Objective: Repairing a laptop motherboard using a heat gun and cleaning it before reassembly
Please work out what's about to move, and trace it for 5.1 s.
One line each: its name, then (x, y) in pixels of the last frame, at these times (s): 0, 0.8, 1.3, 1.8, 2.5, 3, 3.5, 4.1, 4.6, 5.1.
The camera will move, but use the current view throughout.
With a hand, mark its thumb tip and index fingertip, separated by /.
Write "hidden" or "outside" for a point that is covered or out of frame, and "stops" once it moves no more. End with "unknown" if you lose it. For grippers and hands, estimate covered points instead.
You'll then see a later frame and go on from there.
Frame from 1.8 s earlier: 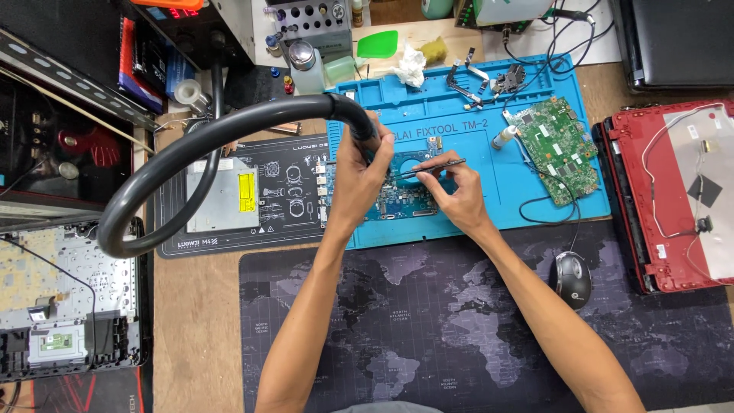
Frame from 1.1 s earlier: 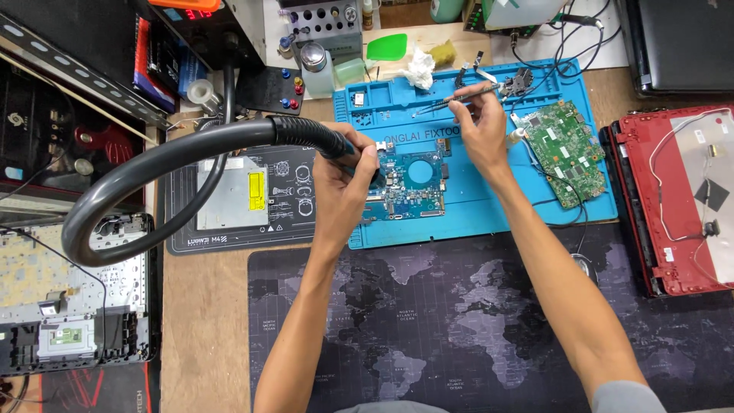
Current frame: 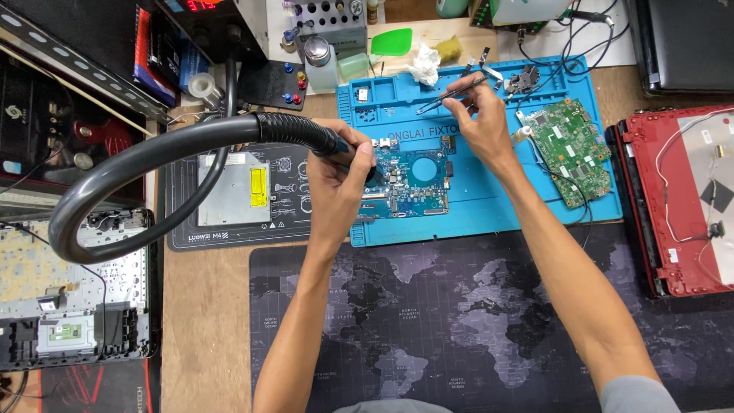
black heat gun with hose: (335, 146) (324, 147) (328, 148) (324, 150) (327, 148) (314, 172) (344, 206) (285, 222) (235, 197) (184, 234)
metal tweezers: (452, 95) (453, 90) (451, 90) (452, 86) (450, 89) (477, 139) (469, 155) stops
left hand: (368, 144)/(355, 142) (357, 145)/(342, 143) (360, 145)/(347, 144) (356, 147)/(341, 145) (359, 146)/(343, 143) (333, 149)/(315, 155) (346, 219)/(341, 188) (302, 335)/(302, 305) (218, 277)/(181, 246) (117, 337)/(56, 315)
right hand: (445, 99)/(449, 91) (446, 94)/(448, 84) (443, 93)/(446, 85) (446, 90)/(450, 81) (442, 92)/(445, 85) (471, 145)/(471, 127) (370, 252)/(349, 244) (285, 243)/(268, 250) (239, 291)/(225, 275) (208, 299)/(209, 300)

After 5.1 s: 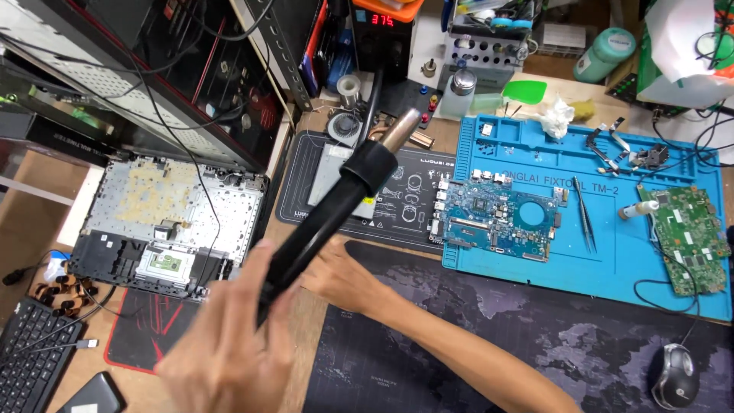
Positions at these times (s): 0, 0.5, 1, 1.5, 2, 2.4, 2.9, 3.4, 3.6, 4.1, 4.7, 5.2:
black heat gun with hose: (335, 209) (307, 92) (328, 34) (331, 20) (332, 27) stops
metal tweezers: (584, 213) (584, 213) (584, 213) (584, 213) (584, 213) (584, 213) (586, 206) (564, 115) (528, 93) (496, 69) (492, 63) (490, 55)
left hand: (296, 280)/(264, 244) (295, 150)/(288, 142) (333, 77)/(320, 70) (335, 51)/(325, 21) (404, 132)/(404, 106) (403, 165)/(402, 164) (440, 178)/(442, 175) stops
right hand: (306, 274)/(305, 275) (399, 287)/(394, 273) (378, 278)/(375, 266) (367, 270)/(363, 263) (383, 271)/(381, 264) (586, 220)/(585, 206) (591, 210)/(581, 197) (537, 125)/(546, 113) (517, 91)/(525, 80) (487, 70)/(496, 60) (487, 71)/(497, 57) (488, 57)/(498, 48)

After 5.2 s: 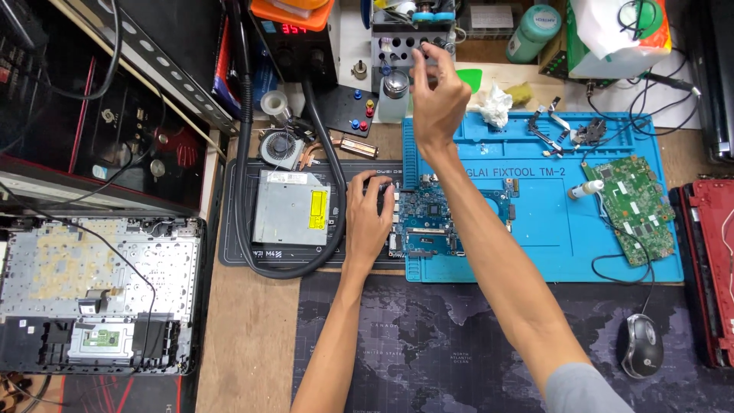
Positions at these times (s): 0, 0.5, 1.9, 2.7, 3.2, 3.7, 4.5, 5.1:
crumpled white tissue: (494, 106) (494, 106) (503, 108) (481, 213) (464, 210) (463, 201) (465, 206) (466, 197)
right hand: (415, 56)/(424, 45) (417, 65)/(427, 49) (504, 119)/(515, 117) (484, 218)/(486, 209) (467, 223)/(464, 219) (467, 211)/(466, 209) (467, 213)/(469, 210) (468, 207)/(474, 202)

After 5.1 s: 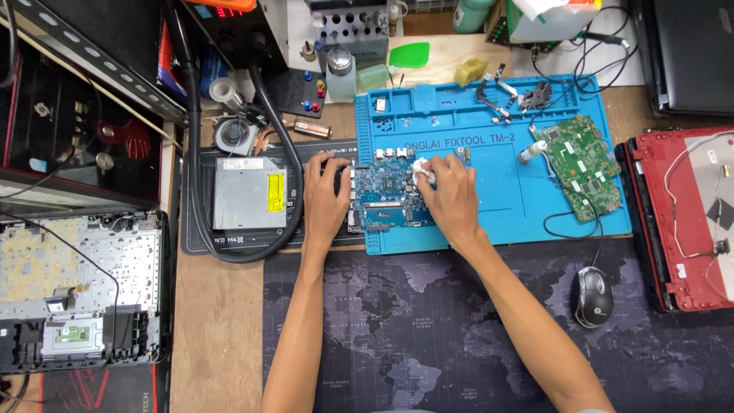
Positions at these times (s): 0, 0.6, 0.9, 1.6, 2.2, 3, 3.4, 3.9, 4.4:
crumpled white tissue: (421, 170) (429, 175) (418, 177) (413, 175) (414, 175) (415, 177) (415, 172) (422, 156) (413, 151)
right hand: (420, 178)/(425, 173) (428, 183)/(429, 178) (418, 187)/(418, 184) (415, 185)/(414, 179) (414, 187)/(414, 183) (417, 185)/(415, 181) (416, 182)/(414, 178) (425, 163)/(423, 161) (415, 157)/(414, 153)

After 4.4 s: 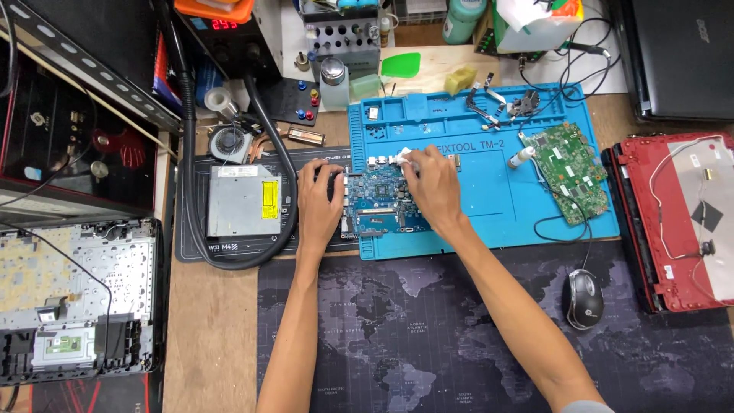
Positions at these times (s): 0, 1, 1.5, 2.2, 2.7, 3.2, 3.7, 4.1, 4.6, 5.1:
crumpled white tissue: (405, 157) (410, 169) (408, 186) (411, 189) (411, 187) (415, 183) (414, 182) (409, 168) (414, 191) (427, 176)
right hand: (407, 163)/(406, 159) (412, 176)/(409, 173) (409, 195)/(408, 191) (415, 200)/(411, 202) (417, 196)/(413, 200) (422, 190)/(418, 198) (419, 186)/(416, 193) (413, 172)/(409, 174) (417, 202)/(412, 199) (431, 184)/(427, 175)

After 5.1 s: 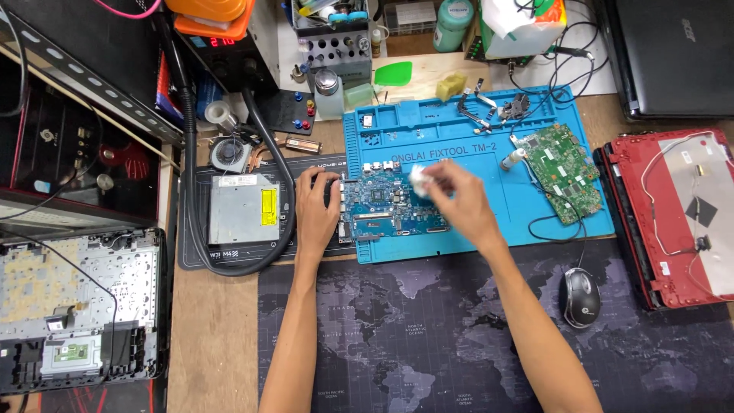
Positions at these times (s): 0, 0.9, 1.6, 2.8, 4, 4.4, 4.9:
crumpled white tissue: (421, 179) (476, 93) stops
left hand: (336, 182)/(337, 181) (338, 187)/(339, 182) (406, 231)/(407, 222) stops
right hand: (425, 187)/(421, 178) (492, 232)/(488, 222) (567, 295)/(582, 279) stops

